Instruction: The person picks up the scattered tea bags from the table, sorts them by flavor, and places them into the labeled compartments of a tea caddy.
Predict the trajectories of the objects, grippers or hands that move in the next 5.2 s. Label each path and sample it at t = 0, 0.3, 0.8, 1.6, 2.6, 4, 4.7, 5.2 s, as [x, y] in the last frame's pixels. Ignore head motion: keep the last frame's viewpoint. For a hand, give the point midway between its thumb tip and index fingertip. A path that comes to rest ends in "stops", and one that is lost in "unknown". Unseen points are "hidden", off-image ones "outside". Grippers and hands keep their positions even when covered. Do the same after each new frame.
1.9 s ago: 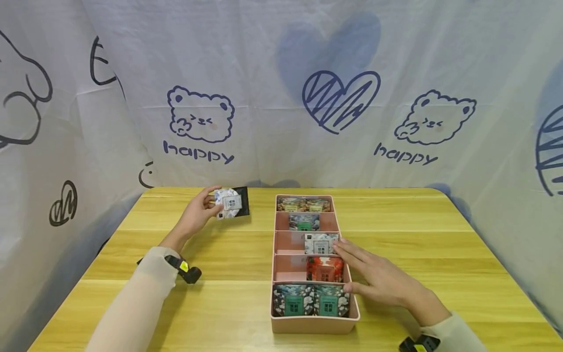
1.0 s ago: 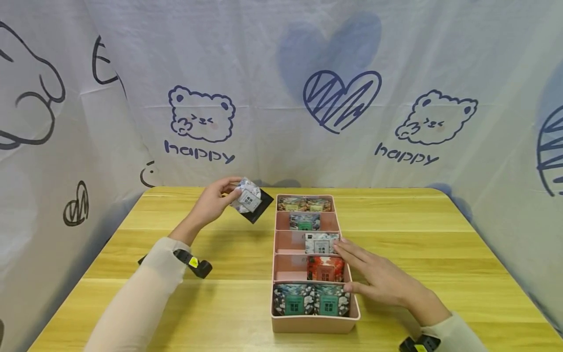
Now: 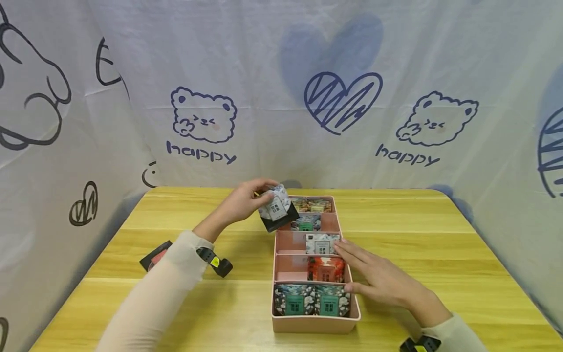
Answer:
white and black tea bag packet: [277, 207] [284, 214] [292, 224] [294, 239] [294, 245] stops
left hand: [275, 190] [284, 194] [296, 205] [300, 222] [295, 232] [267, 228] [236, 234] [204, 240]

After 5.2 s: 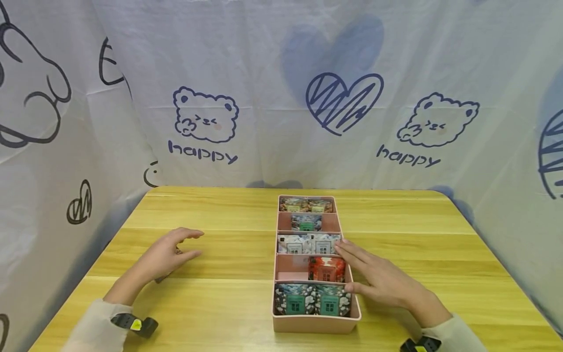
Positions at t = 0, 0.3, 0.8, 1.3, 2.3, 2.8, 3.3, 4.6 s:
red and black tea bag packet: [165, 259] [165, 259] [166, 261] [166, 263] [164, 267] [165, 261] [174, 247] [216, 236]
left hand: [205, 239] [191, 245] [186, 248] [188, 251] [187, 257] [187, 249] [188, 234] [224, 219]

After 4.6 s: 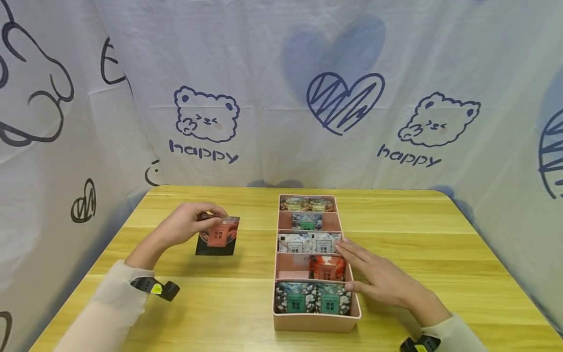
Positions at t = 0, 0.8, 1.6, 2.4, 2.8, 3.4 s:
red and black tea bag packet: [217, 236] [250, 234] [283, 241] [297, 257] [295, 263] hidden
left hand: [225, 218] [254, 213] [284, 218] [301, 236] [299, 242] unknown

